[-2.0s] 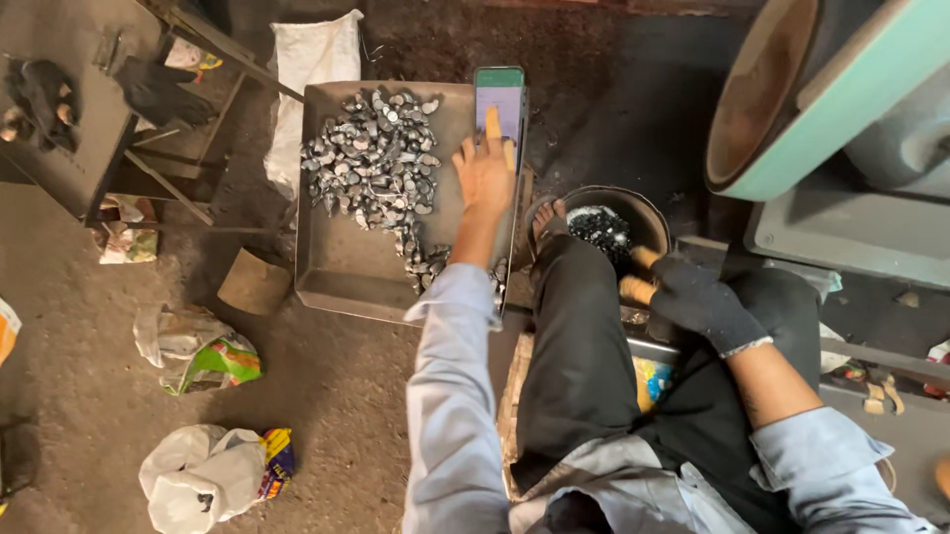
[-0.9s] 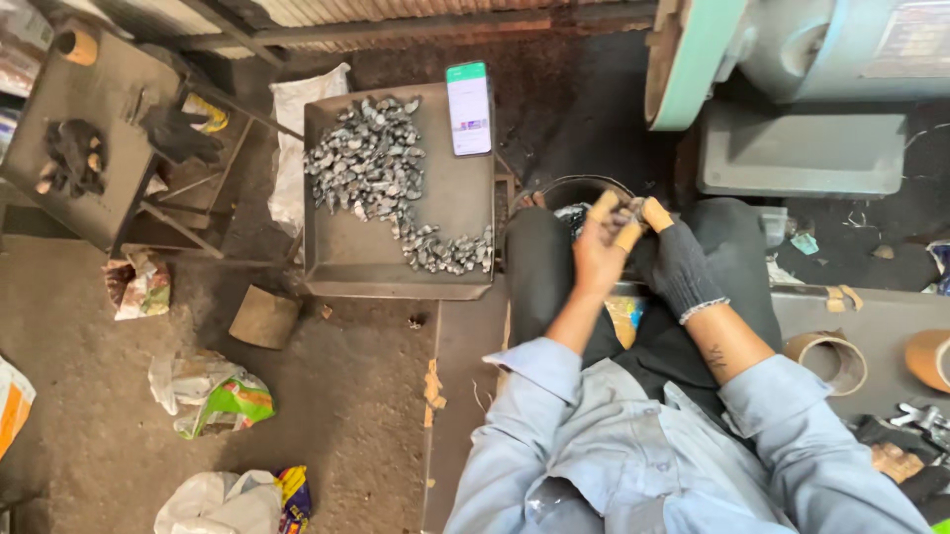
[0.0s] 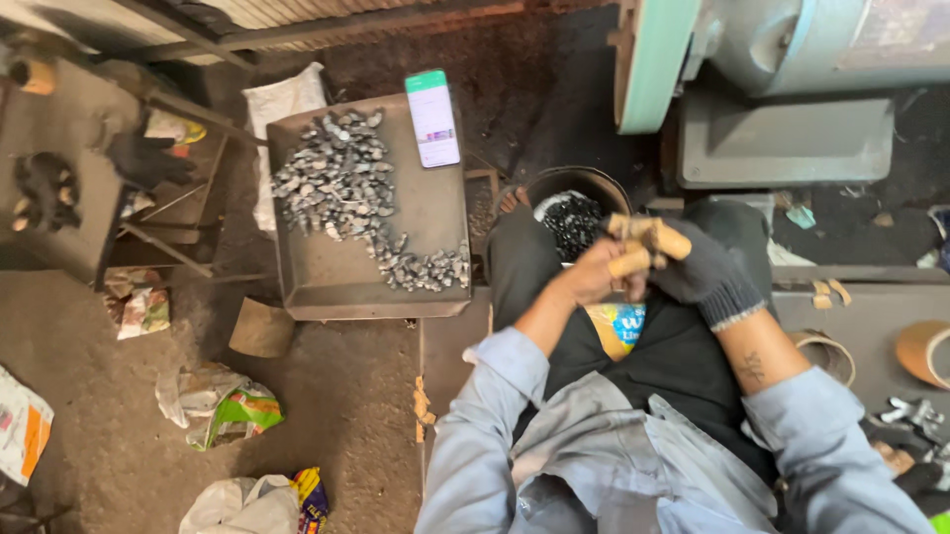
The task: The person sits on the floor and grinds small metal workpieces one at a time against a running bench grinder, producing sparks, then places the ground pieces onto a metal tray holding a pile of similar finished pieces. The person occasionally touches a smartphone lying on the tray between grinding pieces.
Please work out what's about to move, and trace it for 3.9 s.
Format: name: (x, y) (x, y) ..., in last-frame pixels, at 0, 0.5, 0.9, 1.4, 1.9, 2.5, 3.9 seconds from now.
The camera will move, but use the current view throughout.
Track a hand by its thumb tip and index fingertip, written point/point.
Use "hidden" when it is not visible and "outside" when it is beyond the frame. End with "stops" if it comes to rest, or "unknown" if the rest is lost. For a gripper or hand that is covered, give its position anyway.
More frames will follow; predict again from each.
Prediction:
small metal workpiece: (641, 237) (624, 166) (626, 201) (603, 150) (655, 145) (643, 165) (628, 227)
left hand: (651, 251)/(659, 256) (617, 168)/(626, 172) (622, 224)/(620, 205) (592, 150)/(592, 131) (658, 179)/(653, 166) (648, 182)/(647, 163) (642, 246)/(653, 237)
right hand: (647, 222)/(622, 227) (601, 169)/(603, 180) (628, 210)/(637, 199) (595, 177)/(585, 152) (644, 162)/(639, 171) (645, 160)/(636, 163) (638, 225)/(619, 225)

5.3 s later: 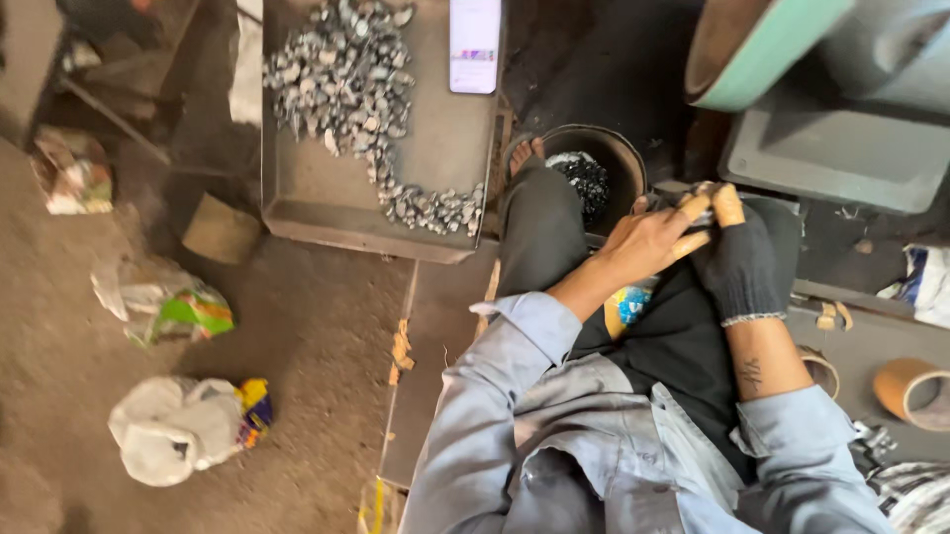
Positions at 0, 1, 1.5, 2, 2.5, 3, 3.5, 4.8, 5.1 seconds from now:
small metal workpiece: (701, 202) (683, 193) (644, 121) (665, 133) (679, 144) (662, 116) hidden hidden hidden
small metal workpiece: hidden hidden hidden hidden hidden hidden hidden (670, 138) (679, 172)
left hand: (704, 240)/(705, 192) (680, 203)/(680, 178) (621, 114)/(629, 99) (667, 167)/(669, 157) (667, 162)/(660, 142) (650, 95)/(651, 80) (448, 217)/(455, 188) (648, 140)/(655, 138) (640, 220)/(633, 221)
right hand: (703, 200)/(695, 190) (709, 178)/(680, 180) (612, 172)/(632, 123) (678, 147)/(667, 153) (673, 144)/(681, 140) (644, 141)/(638, 118) (593, 224)/(598, 193) (649, 138)/(646, 147) (644, 227)/(671, 172)

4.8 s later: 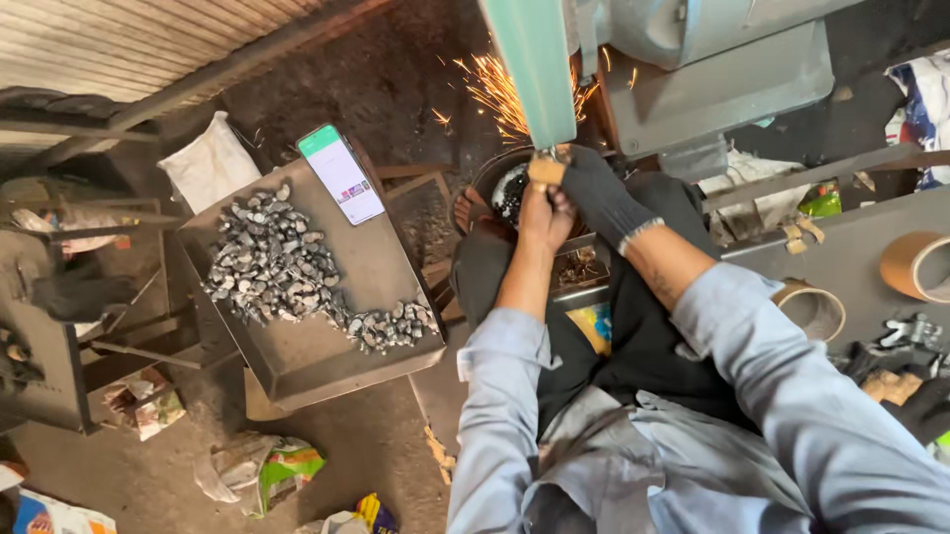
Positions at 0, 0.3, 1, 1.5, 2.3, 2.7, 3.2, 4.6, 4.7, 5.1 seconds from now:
small metal workpiece: (554, 153) (563, 199) hidden hidden hidden hidden hidden (562, 193) (569, 186) (551, 141)
left hand: (540, 161)/(544, 156) (567, 240)/(564, 240) (461, 222)/(442, 206) (667, 309)/(655, 268) (631, 283)/(615, 253) (621, 290)/(609, 263) (611, 289)/(601, 265) (581, 199)/(565, 185) (601, 203)/(592, 191) (582, 151)/(576, 156)
right hand: (531, 170)/(537, 173) (563, 259)/(555, 203) (553, 262)/(540, 236) (572, 257)/(572, 251) (573, 267)/(567, 269) (571, 276)/(565, 280) (559, 278)/(555, 284) (567, 194)/(562, 183) (573, 190)/(567, 182) (553, 145)/(557, 154)

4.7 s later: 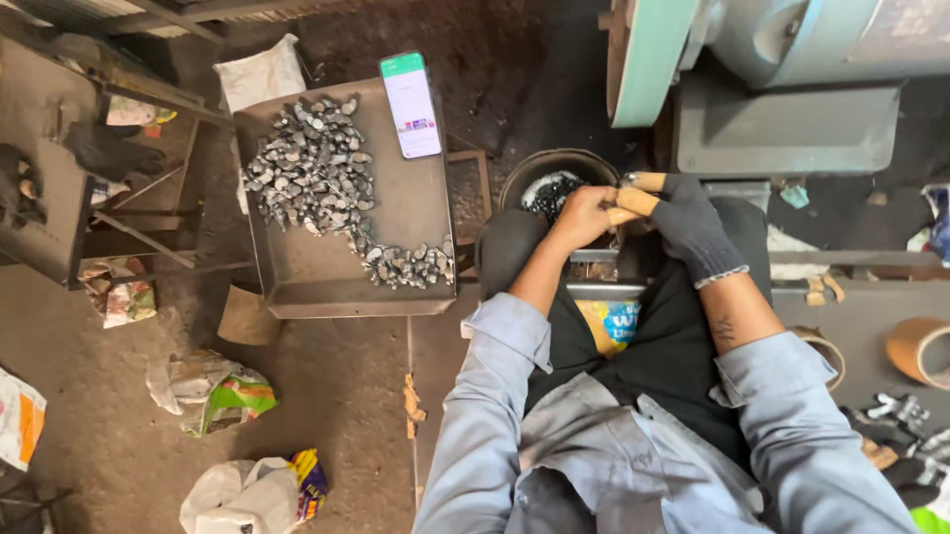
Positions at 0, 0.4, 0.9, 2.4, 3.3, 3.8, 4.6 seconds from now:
small metal workpiece: (619, 187) (614, 140) hidden hidden hidden hidden (601, 237)
left hand: (642, 213)/(635, 202) (639, 159)/(630, 165) (621, 224)/(611, 207) (673, 345)/(682, 310) (684, 308)/(686, 297) (673, 330)/(673, 311) (572, 252)/(593, 253)
right hand: (625, 187)/(619, 181) (620, 140)/(618, 153) (616, 214)/(608, 215) (659, 330)/(643, 311) (616, 277)/(602, 265) (594, 293)/(583, 282) (600, 254)/(592, 238)

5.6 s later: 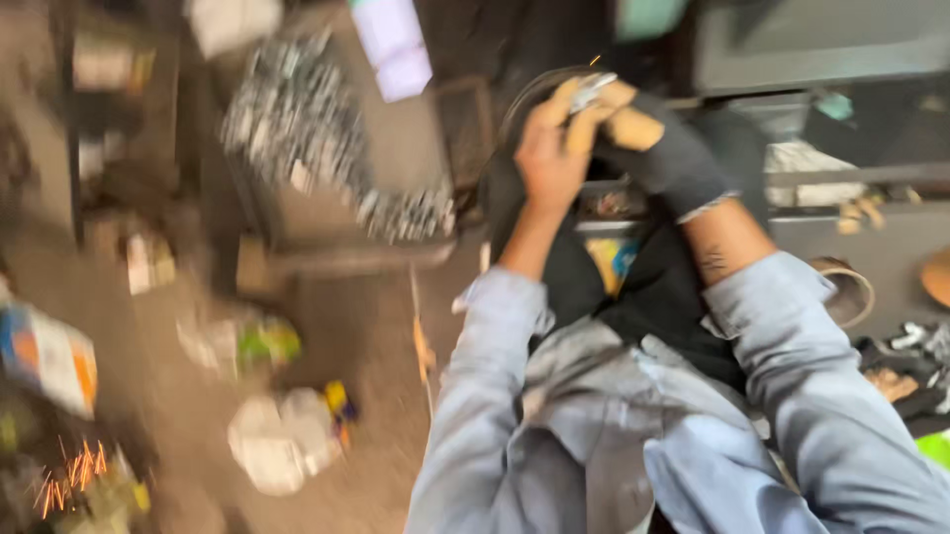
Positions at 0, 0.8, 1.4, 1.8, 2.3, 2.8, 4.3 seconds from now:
small metal workpiece: (589, 92) (591, 135) (622, 62) (625, 113) (604, 53) (633, 77) hidden
left hand: (588, 111)/(571, 85) (576, 150)/(582, 139) (623, 67)/(633, 63) (606, 152)/(602, 149) (583, 53)/(592, 39) (646, 115)/(648, 104) (427, 183)/(415, 156)
right hand: (583, 124)/(558, 105) (589, 154)/(576, 151) (598, 81)/(599, 84) (628, 148)/(633, 125) (600, 79)/(580, 72) (636, 99)/(626, 103) (585, 144)/(591, 117)

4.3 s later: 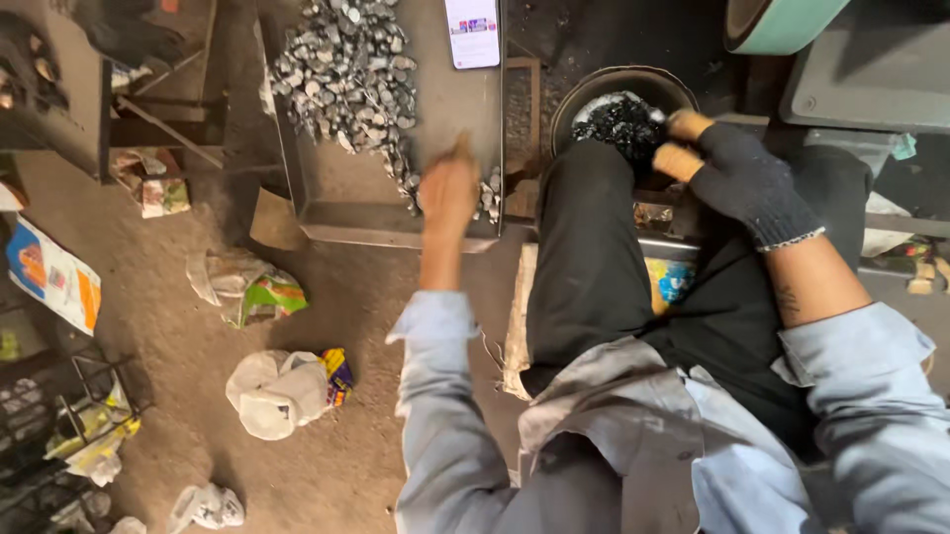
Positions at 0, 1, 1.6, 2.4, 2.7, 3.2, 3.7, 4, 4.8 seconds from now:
small metal workpiece: hidden (738, 81) (742, 136) (690, 99) (740, 65) (740, 77) (714, 47) (681, 98) hidden
left hand: (473, 167)/(466, 136) (728, 119)/(741, 118) (679, 168)/(673, 160) (691, 131)/(680, 114) (730, 105)/(735, 95) (717, 106)/(724, 76) (707, 15)/(705, 2) (556, 117)/(542, 80) (744, 190)/(756, 190)
right hand: (661, 159)/(669, 129) (709, 134)/(705, 94) (721, 171)/(751, 128) (706, 118)/(690, 106) (746, 86)/(735, 84) (727, 89)/(734, 83) (698, 81)/(691, 56) (682, 143)/(701, 109) (791, 169)/(735, 164)

